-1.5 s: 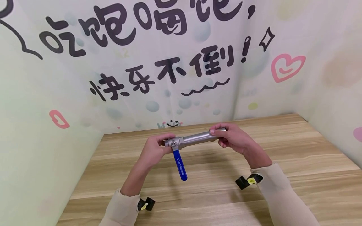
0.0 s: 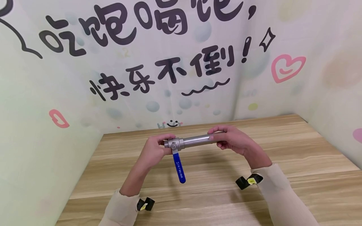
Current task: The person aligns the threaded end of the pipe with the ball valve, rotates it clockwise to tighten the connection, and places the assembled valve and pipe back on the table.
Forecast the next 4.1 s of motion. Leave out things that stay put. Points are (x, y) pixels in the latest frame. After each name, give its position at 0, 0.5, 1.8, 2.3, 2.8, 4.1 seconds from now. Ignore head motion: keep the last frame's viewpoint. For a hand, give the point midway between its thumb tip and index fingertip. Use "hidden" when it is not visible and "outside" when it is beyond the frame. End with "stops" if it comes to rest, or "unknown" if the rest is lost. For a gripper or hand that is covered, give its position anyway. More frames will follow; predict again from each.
ball valve with blue handle: (174, 147) (174, 147) (175, 147) (175, 148) (175, 152) (175, 154)
silver metal pipe: (204, 139) (204, 139) (204, 140) (203, 143) (201, 149) (197, 151)
left hand: (175, 145) (175, 144) (175, 145) (176, 147) (176, 152) (174, 154)
right hand: (208, 137) (208, 138) (209, 140) (207, 143) (207, 150) (204, 153)

